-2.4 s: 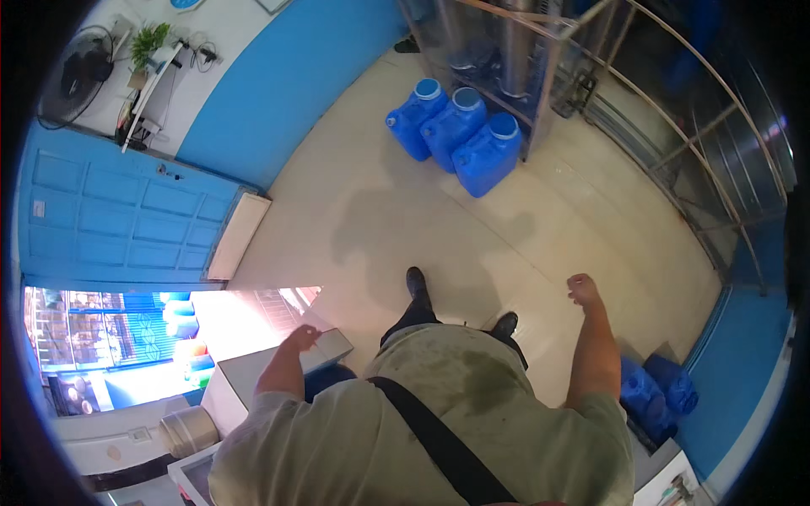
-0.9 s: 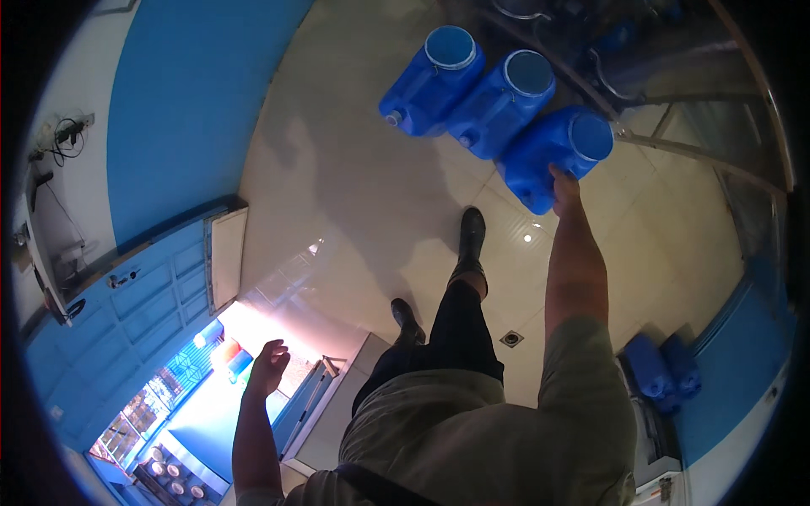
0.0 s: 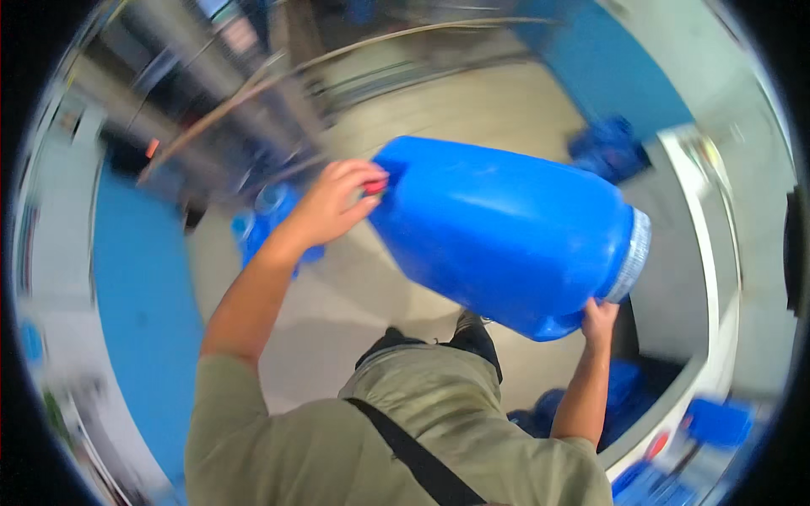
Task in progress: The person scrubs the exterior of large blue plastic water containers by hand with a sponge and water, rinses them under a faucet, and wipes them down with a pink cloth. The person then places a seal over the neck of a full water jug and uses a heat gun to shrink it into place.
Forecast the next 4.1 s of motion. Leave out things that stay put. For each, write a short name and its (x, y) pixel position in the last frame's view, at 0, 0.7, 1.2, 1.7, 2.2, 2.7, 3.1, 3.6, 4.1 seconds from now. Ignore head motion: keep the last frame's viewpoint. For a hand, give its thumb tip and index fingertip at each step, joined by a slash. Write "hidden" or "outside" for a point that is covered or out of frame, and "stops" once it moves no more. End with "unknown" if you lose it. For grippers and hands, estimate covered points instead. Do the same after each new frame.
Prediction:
blue plastic water container with red spigot: (506, 237) (666, 276) (688, 269) (679, 279) (712, 278) (710, 283) (710, 284) (691, 292) (672, 299)
round blue container lid: (637, 256) (696, 352) (717, 305) (712, 328) (725, 328) (736, 312) (736, 311) (725, 339) hidden
yellow and green sponge: hidden (681, 131) (667, 130) (683, 133) (730, 227) (725, 235) (727, 234) (680, 147) (662, 129)
left hand: (372, 202)/(382, 176) (613, 157)/(623, 152) (651, 124)/(657, 132) (669, 132)/(678, 130) (716, 224)/(721, 225) (719, 237)/(714, 234) (717, 240)/(713, 238) (673, 152)/(669, 144) (644, 131)/(644, 127)
right hand: (583, 294)/(596, 277) (643, 354)/(641, 355) (669, 327)/(661, 332) (656, 335)/(657, 342) (676, 328)/(676, 330) (691, 326)/(688, 330) (690, 327)/(686, 331) (672, 354)/(671, 356) (660, 364)/(659, 365)

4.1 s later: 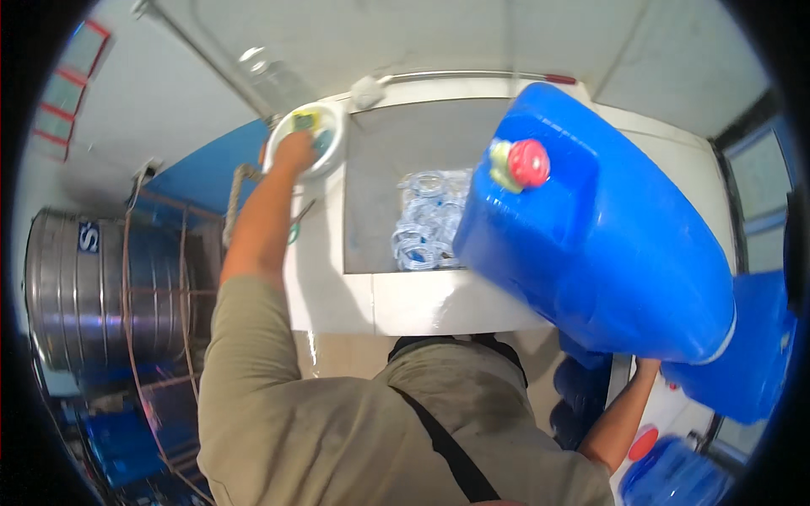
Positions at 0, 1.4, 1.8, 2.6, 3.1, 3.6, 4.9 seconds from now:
blue plastic water container with red spigot: (595, 234) (624, 289) (629, 300) (593, 306) (601, 311) (597, 315) (557, 243)
yellow and green sponge: (305, 123) hidden hidden (304, 148) stops
teal scrub brush: (323, 142) (554, 23) (638, 78) (606, 221) (640, 206) (608, 214) (268, 276)
left hand: (311, 153)/(306, 145) (511, 283)/(533, 286) (543, 285)/(550, 235) (557, 273)/(535, 162) (554, 282)/(536, 171) (560, 292)/(536, 174) (572, 183)/(557, 122)
right hand: (658, 319)/(660, 312) (687, 105)/(694, 116) (731, 134)/(712, 104) (605, 247)/(584, 224) (635, 249)/(619, 224) (625, 268)/(608, 245) (393, 174)/(347, 67)

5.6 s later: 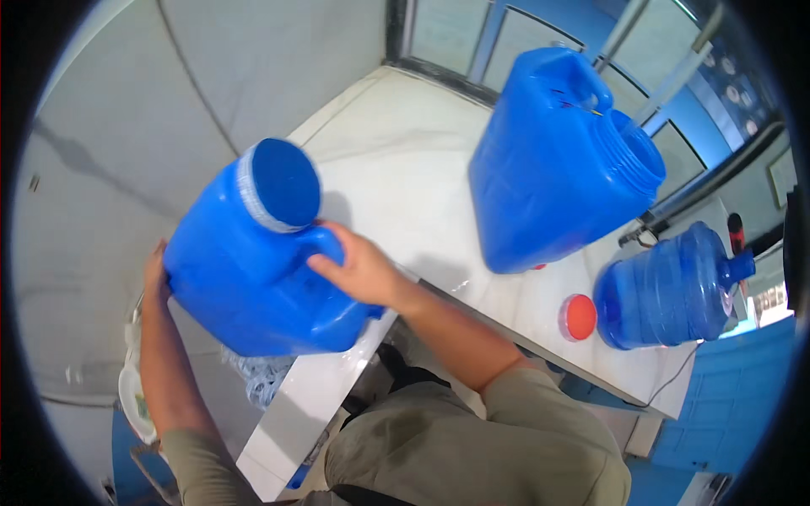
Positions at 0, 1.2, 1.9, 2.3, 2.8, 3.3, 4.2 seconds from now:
blue plastic water container with red spigot: (259, 259) (256, 274) (243, 299) (227, 303) (212, 329) (221, 323) (220, 337)
round blue container lid: (283, 183) (302, 166) (208, 250) (206, 271) (205, 295) (205, 317) (211, 348)
left hand: (165, 239)/(177, 239) (268, 292)/(234, 269) (206, 250)/(185, 243) (203, 287)/(193, 271) (196, 341)/(177, 318) (199, 335)/(178, 312) (208, 391)/(180, 346)
right hand: (313, 261)/(315, 222) (316, 246)/(314, 230) (221, 265)/(240, 268) (179, 260)/(190, 256) (178, 263)/(185, 255) (185, 297)/(197, 277) (207, 340)/(210, 315)

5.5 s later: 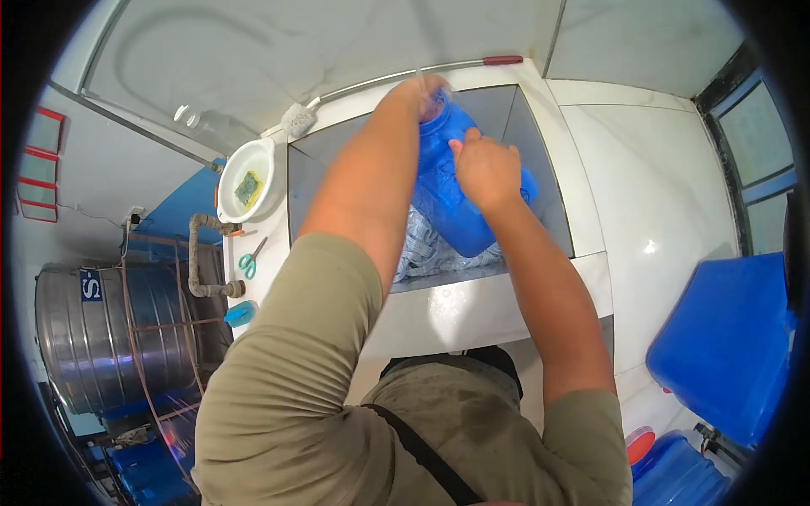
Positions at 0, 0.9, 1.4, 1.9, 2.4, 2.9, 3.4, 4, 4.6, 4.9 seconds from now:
blue plastic water container with red spigot: (462, 183) (505, 176) (542, 193) (419, 196) (413, 198) (438, 194) (396, 223) (362, 193) (394, 252) (384, 241)
round blue container lid: (430, 99) (343, 226) (298, 305) stops
yellow and green sponge: (248, 188) (248, 188) (248, 188) (248, 188) (248, 188) (248, 188) (248, 188) (242, 175) (268, 192) (318, 175)
left hand: (456, 106)/(448, 110) (431, 95)/(436, 111) (471, 162)/(444, 140) (432, 159)/(410, 113) (432, 127)/(423, 112) (416, 183)/(425, 143) (377, 207)/(352, 188) (341, 237)/(344, 216) (330, 278)/(327, 248) (315, 279)/(309, 255)
right hand: (457, 143)/(476, 146) (585, 192)/(585, 184) (632, 216)/(621, 211) (407, 146)/(411, 145) (414, 72)/(410, 71) (424, 96)/(428, 90) (300, 145)/(300, 139) (252, 183)/(259, 165) (299, 206)/(292, 173) (353, 195)/(336, 173)

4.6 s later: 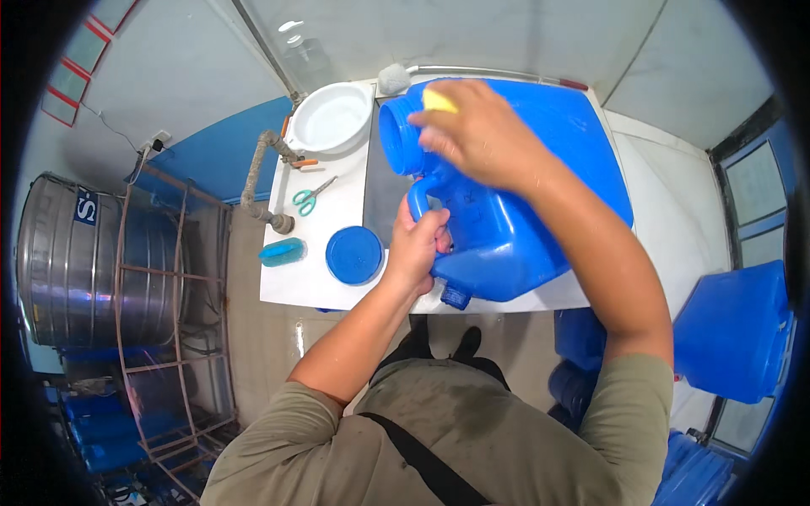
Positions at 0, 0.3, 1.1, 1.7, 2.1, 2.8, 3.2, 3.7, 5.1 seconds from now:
blue plastic water container with red spigot: (513, 196) (497, 188) (482, 172) (508, 170) (545, 164) (566, 262) (559, 246) (516, 213) (494, 184)
yellow and green sponge: (438, 101) (479, 106) (527, 222) (517, 169) (524, 175) (535, 184) (541, 190) (457, 122) (320, 194)
left hand: (445, 211)/(436, 186) (420, 213)/(411, 190) (394, 193)/(394, 188) (420, 201)/(422, 183) (459, 224)/(464, 181) (487, 323)/(500, 322) (504, 302)/(508, 297) (491, 257)/(497, 242) (515, 89)/(508, 79)
right hand: (446, 130)/(440, 101) (487, 139)/(475, 116) (507, 237)/(511, 214) (504, 205)/(508, 170) (619, 71)/(603, 57) (615, 168)/(614, 157) (538, 218)/(517, 195) (451, 142)/(436, 111) (521, 83)/(508, 73)

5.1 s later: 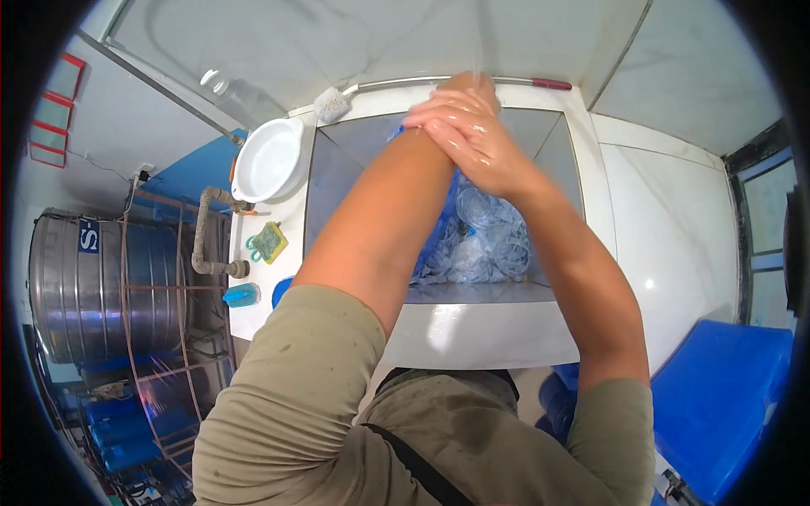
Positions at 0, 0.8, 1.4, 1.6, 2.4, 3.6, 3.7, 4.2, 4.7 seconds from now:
left hand: (479, 97)/(473, 84) (448, 99)/(466, 109) (561, 189)/(555, 197) (615, 384)/(621, 381) (700, 388)/(714, 369) (544, 404)/(542, 396) (520, 393)/(507, 391) (354, 365)/(354, 352) (443, 328)/(456, 316)
right hand: (437, 118)/(426, 101) (445, 102)/(441, 98) outside outside outside outside outside (571, 476)/(575, 462) (537, 459)/(545, 442)

